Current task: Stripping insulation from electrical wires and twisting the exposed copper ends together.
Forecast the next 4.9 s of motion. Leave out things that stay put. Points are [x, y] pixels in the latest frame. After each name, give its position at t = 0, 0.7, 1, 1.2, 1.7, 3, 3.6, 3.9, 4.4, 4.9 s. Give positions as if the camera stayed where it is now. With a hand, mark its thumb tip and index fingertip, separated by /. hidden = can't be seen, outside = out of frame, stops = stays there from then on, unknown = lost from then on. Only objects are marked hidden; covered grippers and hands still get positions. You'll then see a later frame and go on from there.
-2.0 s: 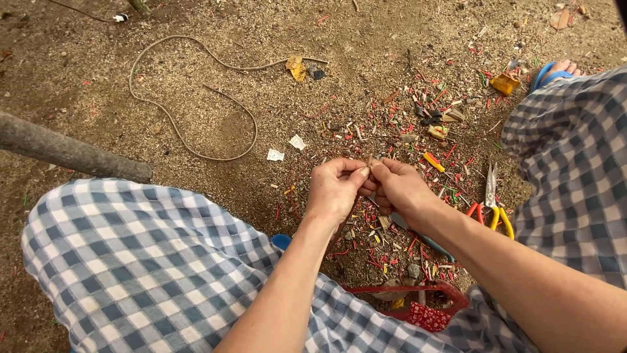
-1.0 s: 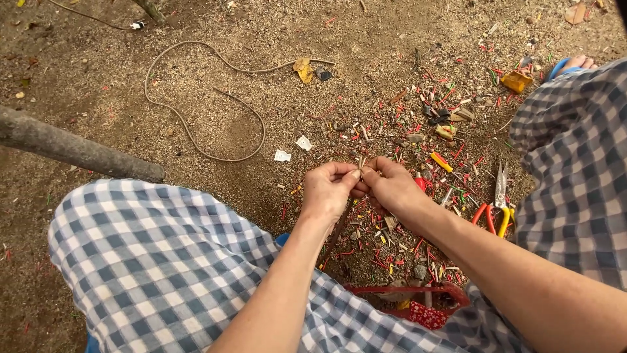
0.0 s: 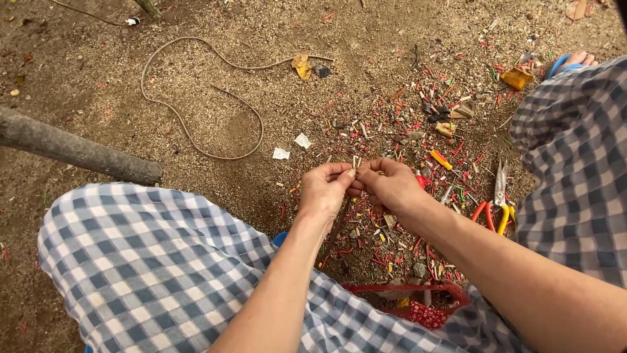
brown cable with red and green wires: [346, 204] [347, 208] [341, 202] [339, 207] [350, 176] [335, 194] [336, 198] [335, 199] [334, 202] [337, 206]
clear tester screwdriver: [447, 194] [447, 194] [447, 194] [447, 194] [435, 178] [424, 169] [446, 178] [447, 178] [452, 177] [459, 179]
left hand: [350, 173]/[351, 169] [353, 174]/[353, 170] [341, 169]/[342, 163] [339, 168]/[340, 164] [348, 166]/[350, 165] [328, 169]/[331, 163] [329, 173]/[332, 168] [329, 175]/[332, 169] [328, 176]/[331, 170] [333, 181]/[335, 176]
right hand: [362, 169]/[362, 173] [363, 171]/[361, 179] [369, 183]/[369, 189] [382, 215]/[382, 221] [422, 211]/[428, 202] [392, 185]/[377, 172] [396, 191]/[381, 176] [395, 190]/[380, 176] [394, 190]/[379, 175] [397, 192]/[384, 185]

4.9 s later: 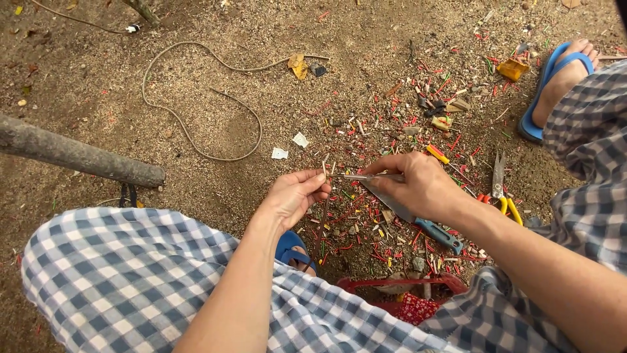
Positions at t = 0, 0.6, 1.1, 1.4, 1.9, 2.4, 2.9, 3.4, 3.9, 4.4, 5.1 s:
right hand: [379, 186]/[367, 179] [379, 191]/[380, 185] [380, 187]/[384, 186] [380, 175]/[386, 185] [380, 176]/[383, 188] [382, 184]/[384, 177] [383, 173]/[390, 185] [384, 166]/[390, 182] [379, 174]/[383, 172] [375, 174]/[377, 173] [379, 169]/[379, 182]

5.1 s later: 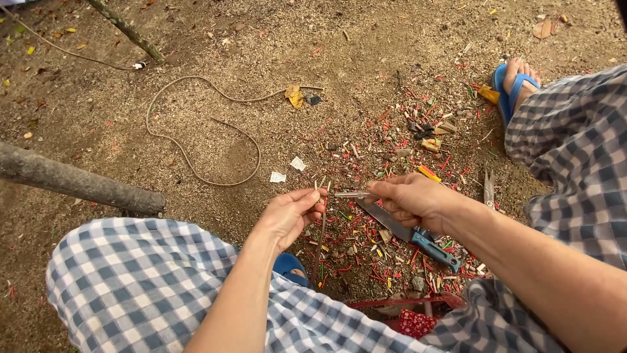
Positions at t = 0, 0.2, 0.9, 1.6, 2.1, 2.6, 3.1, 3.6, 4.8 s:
right hand: [369, 189]/[370, 201] [368, 189]/[369, 203] [370, 192]/[374, 197] [370, 188]/[376, 191] [370, 190]/[375, 198] [367, 188]/[374, 191] [366, 186]/[370, 199] [371, 194]/[375, 201] [374, 186]/[375, 188]

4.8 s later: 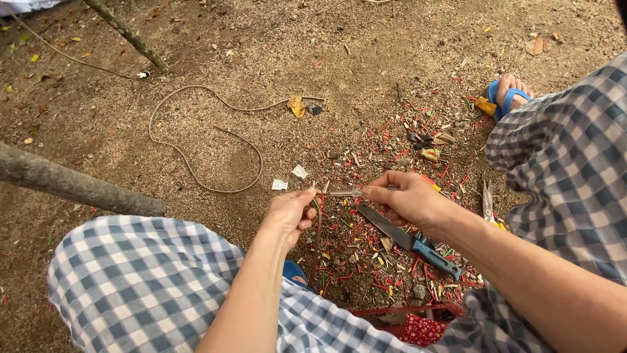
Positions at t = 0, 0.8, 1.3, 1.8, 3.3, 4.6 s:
clear tester screwdriver: [352, 193] [356, 201] [358, 198] [352, 201] stops
right hand: [370, 191]/[370, 193] [373, 194]/[371, 212] [367, 190]/[365, 206] [364, 197]/[366, 206] [366, 204]/[368, 219] [366, 199]/[362, 221]

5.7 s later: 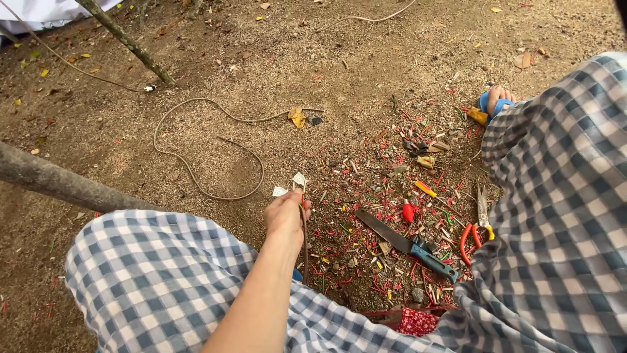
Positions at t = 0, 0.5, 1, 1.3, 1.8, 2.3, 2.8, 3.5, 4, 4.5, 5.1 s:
brown cable with red and green wires: [305, 227] [307, 217] [300, 221] [307, 216] [333, 199] [333, 208] [342, 209] [358, 228] stops
clear tester screwdriver: hidden hidden hidden hidden [352, 180] [351, 185] [368, 164] [356, 174] [348, 180] [356, 177] [365, 181]
left hand: [296, 190]/[296, 193] [301, 180]/[297, 180] [292, 181]/[291, 183] [300, 168]/[301, 169] [310, 144]/[316, 140] [304, 172]/[304, 163] [318, 168]/[319, 159] [331, 159]/[330, 169] [336, 174]/[328, 177] [337, 171]/[334, 174] [337, 187]/[332, 185]

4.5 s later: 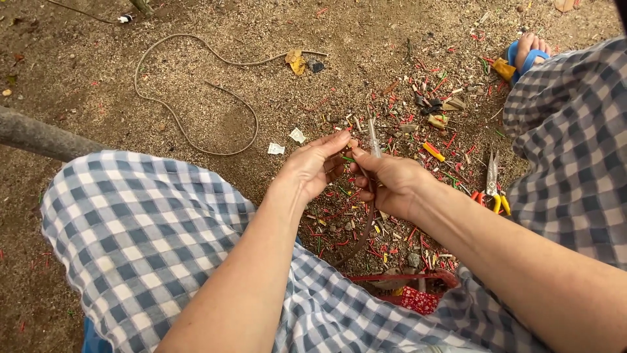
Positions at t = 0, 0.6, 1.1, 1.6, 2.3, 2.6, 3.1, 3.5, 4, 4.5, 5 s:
brown cable with red and green wires: [371, 193] [374, 194] [372, 195] [349, 195] [365, 204] [366, 203] [373, 207] stops
clear tester screwdriver: [373, 138] [383, 142] [385, 146] [363, 160] [365, 161] [368, 160] [372, 160] stops
left hand: [352, 131]/[348, 134] [351, 149]/[345, 146] [352, 158]/[350, 152] [340, 142]/[337, 143] [344, 149]/[343, 153] [347, 154]/[346, 149] [351, 161]/[352, 154] [354, 162]/[357, 151] [339, 157]/[345, 151] [336, 158]/[341, 153] [337, 166]/[339, 161]
right hand: [357, 149]/[357, 157] [363, 155]/[363, 158] [365, 162]/[368, 167] [349, 172]/[344, 175] [356, 182]/[356, 185] [357, 177]/[357, 182] [363, 179]/[363, 181] stops

